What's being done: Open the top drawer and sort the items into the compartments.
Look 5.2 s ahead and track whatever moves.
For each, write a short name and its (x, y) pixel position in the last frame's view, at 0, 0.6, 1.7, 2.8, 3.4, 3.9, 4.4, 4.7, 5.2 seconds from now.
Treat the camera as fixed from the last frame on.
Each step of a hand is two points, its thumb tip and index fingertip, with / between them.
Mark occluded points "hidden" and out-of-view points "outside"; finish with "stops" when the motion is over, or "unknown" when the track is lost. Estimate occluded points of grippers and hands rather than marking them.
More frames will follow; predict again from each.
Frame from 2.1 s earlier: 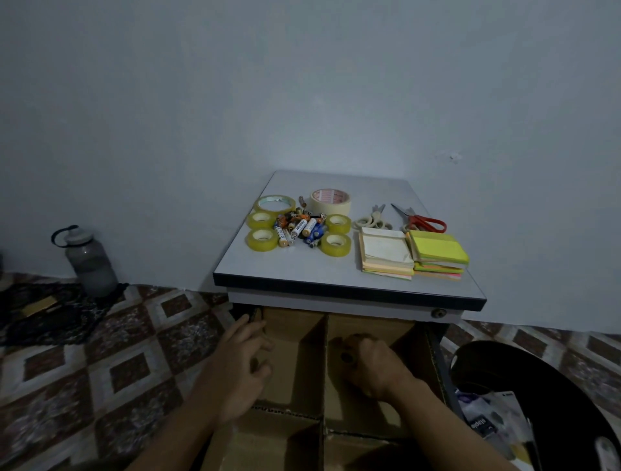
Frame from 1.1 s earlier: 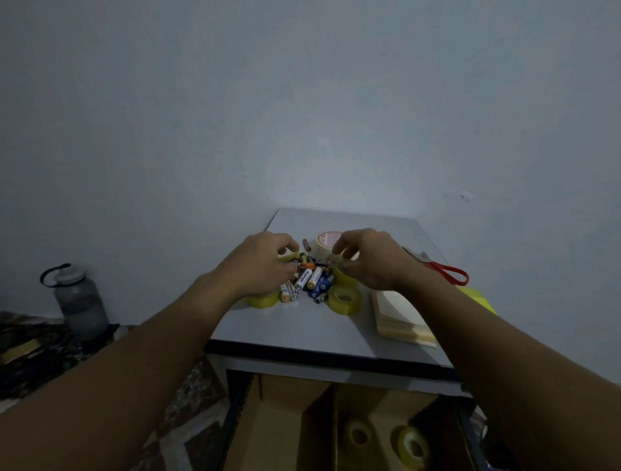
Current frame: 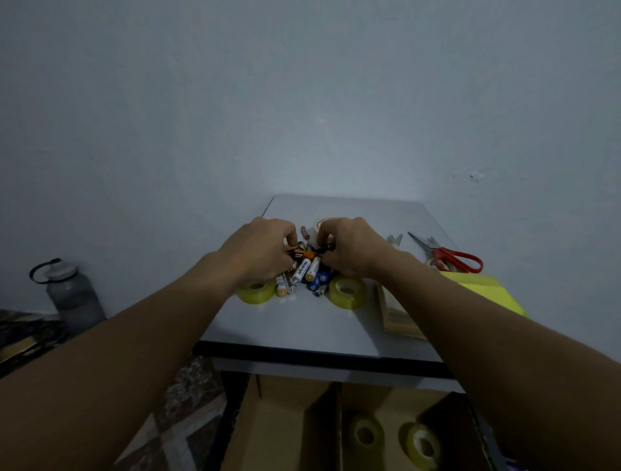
black and orange batteries: (294, 253) (292, 256) (283, 231) hidden hidden hidden hidden hidden hidden
black and silver-orange batteries: (324, 249) (324, 243) (346, 228) (385, 448) (380, 453) outside outside outside hidden
left hand: (287, 258)/(296, 246) (287, 262)/(287, 251) (272, 238)/(271, 234) outside outside outside outside/(214, 468) outside outside/(215, 467)
right hand: (324, 255)/(319, 245) (331, 246)/(322, 237) (356, 229)/(350, 220) (391, 426)/(392, 408) (387, 436)/(387, 412) (389, 459)/(390, 440) outside outside outside

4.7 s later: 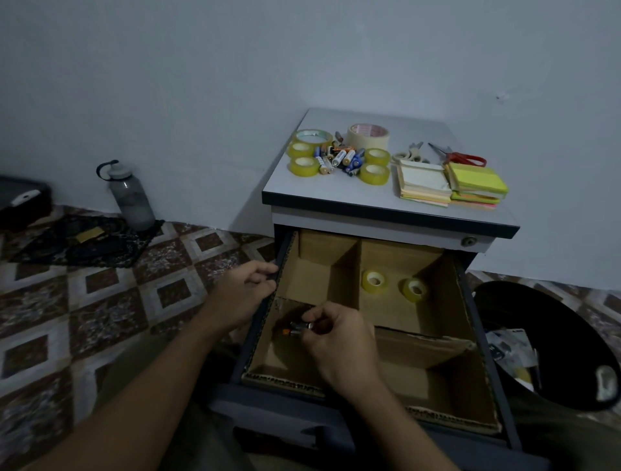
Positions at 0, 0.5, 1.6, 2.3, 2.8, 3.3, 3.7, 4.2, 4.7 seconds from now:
black and silver-orange batteries: (296, 328) hidden (279, 339) (321, 335) stops
white battery: (348, 157) (348, 157) (348, 157) (348, 157) (348, 157) (350, 156) (356, 154) stops
left hand: (273, 278)/(280, 268) (273, 283)/(280, 268) (276, 286)/(282, 269) (284, 194)/(287, 188) (341, 159)/(348, 129) (341, 165)/(352, 142) (342, 166)/(351, 143) (345, 168)/(356, 151) (343, 166)/(353, 152)
right hand: (305, 326)/(299, 317) (291, 340)/(286, 337) (295, 357)/(290, 363) (373, 209)/(361, 204) (352, 156)/(358, 143) (347, 159)/(353, 143) (355, 157)/(359, 138) stops

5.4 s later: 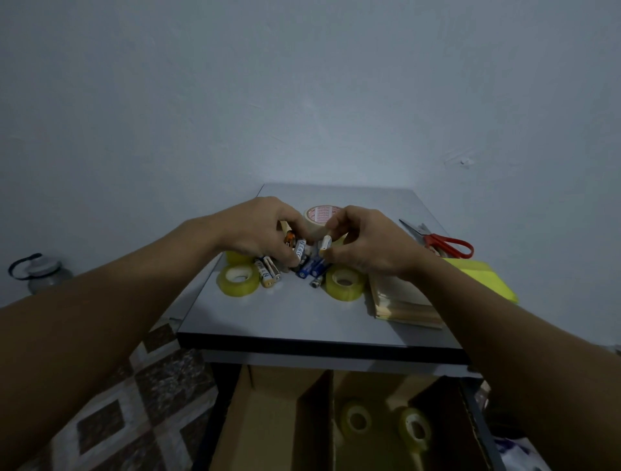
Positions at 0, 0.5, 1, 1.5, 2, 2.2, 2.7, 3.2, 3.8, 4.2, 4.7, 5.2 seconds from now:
white and orange batteries: (296, 247) (276, 255) outside outside outside outside outside outside outside outside stops
white battery: (325, 246) (344, 250) (361, 408) outside outside outside outside outside outside outside outside outside
left hand: (298, 263)/(308, 240) (284, 278)/(292, 244) outside/(282, 457) outside outside outside outside outside outside outside outside outside
right hand: (322, 255)/(328, 229) (343, 261)/(346, 228) (364, 443)/(363, 377) outside outside outside outside outside outside outside outside outside

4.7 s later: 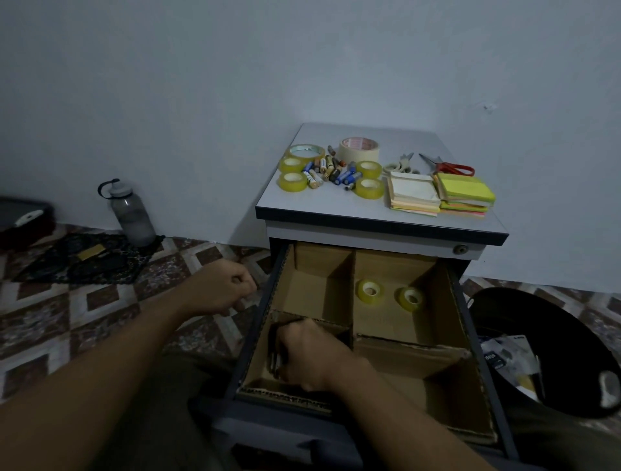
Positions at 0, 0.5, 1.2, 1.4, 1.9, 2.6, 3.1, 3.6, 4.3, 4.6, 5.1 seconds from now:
white and gold batteries: (313, 179) (313, 179) (313, 179) (313, 179) (313, 179) (313, 179) (316, 176) (315, 177) (318, 175) (319, 161) (308, 206)
bright blue battery: hidden hidden hidden hidden (343, 174) (343, 174) (344, 177) (345, 178) (343, 180) (344, 173) (367, 172)
left hand: (252, 284)/(252, 293) (260, 286)/(255, 295) (263, 287)/(256, 297) (261, 288)/(256, 298) (283, 238)/(280, 247) (325, 182)/(320, 164) (327, 182)/(327, 171) (322, 185)/(325, 173) (328, 184)/(330, 175) (329, 175)/(329, 162) (315, 221)/(317, 204)
right hand: (285, 359)/(286, 350) (285, 372)/(275, 368) (306, 377)/(304, 368) (305, 368)/(298, 369) (411, 224)/(389, 227) (357, 171)/(354, 161) (341, 186)/(343, 177) (345, 186)/(344, 177) (342, 189)/(343, 179) (344, 177)/(345, 168) (365, 180)/(367, 169)

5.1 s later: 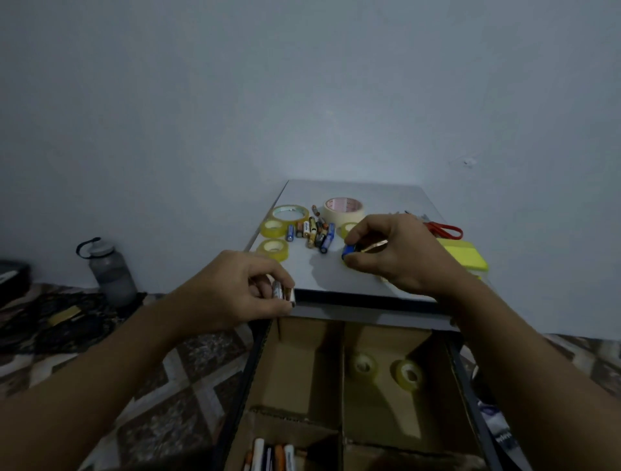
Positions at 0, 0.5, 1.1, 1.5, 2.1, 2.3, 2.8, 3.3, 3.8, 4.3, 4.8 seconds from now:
white and gold batteries: (283, 292) outside outside outside outside outside outside outside hidden hidden hidden
bright blue battery: (348, 252) (351, 359) (343, 391) (347, 409) hidden hidden hidden outside hidden hidden hidden
left hand: (292, 308)/(294, 287) outside/(318, 470) outside (285, 440)/(276, 443) (219, 382)/(208, 404) (221, 386)/(214, 407) (226, 387)/(217, 410) (228, 372)/(223, 387) (266, 254)/(270, 252) (305, 239)/(311, 216) (300, 236)/(307, 225)
right hand: (347, 258)/(349, 245) (348, 366)/(350, 348) (340, 395)/(340, 376) (342, 412)/(341, 394) outside/(257, 469) outside/(262, 470) outside (338, 388)/(329, 380) (364, 270)/(360, 270) (320, 244)/(316, 233) (321, 246)/(317, 239)

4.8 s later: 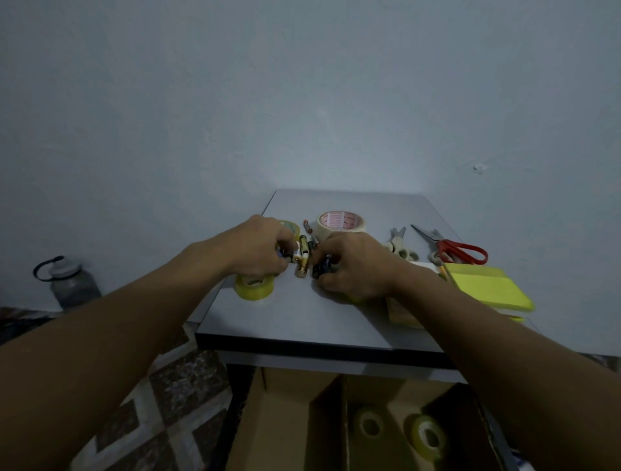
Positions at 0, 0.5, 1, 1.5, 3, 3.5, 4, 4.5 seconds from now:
blue and copper batteries: (286, 255) (289, 259) (290, 267) (293, 268) outside outside hidden hidden
dark blue batteries: (322, 268) (331, 267) (329, 272) (327, 273) (375, 456) outside outside outside
left hand: (289, 261)/(298, 246) (295, 267)/(302, 258) (300, 281)/(305, 268) (303, 283)/(308, 267) outside outside (213, 466)/(231, 455) (216, 466)/(230, 453)
right hand: (315, 276)/(309, 265) (324, 279)/(317, 271) (324, 285)/(317, 272) (320, 285)/(314, 270) (362, 460)/(356, 406) outside/(354, 451) outside outside

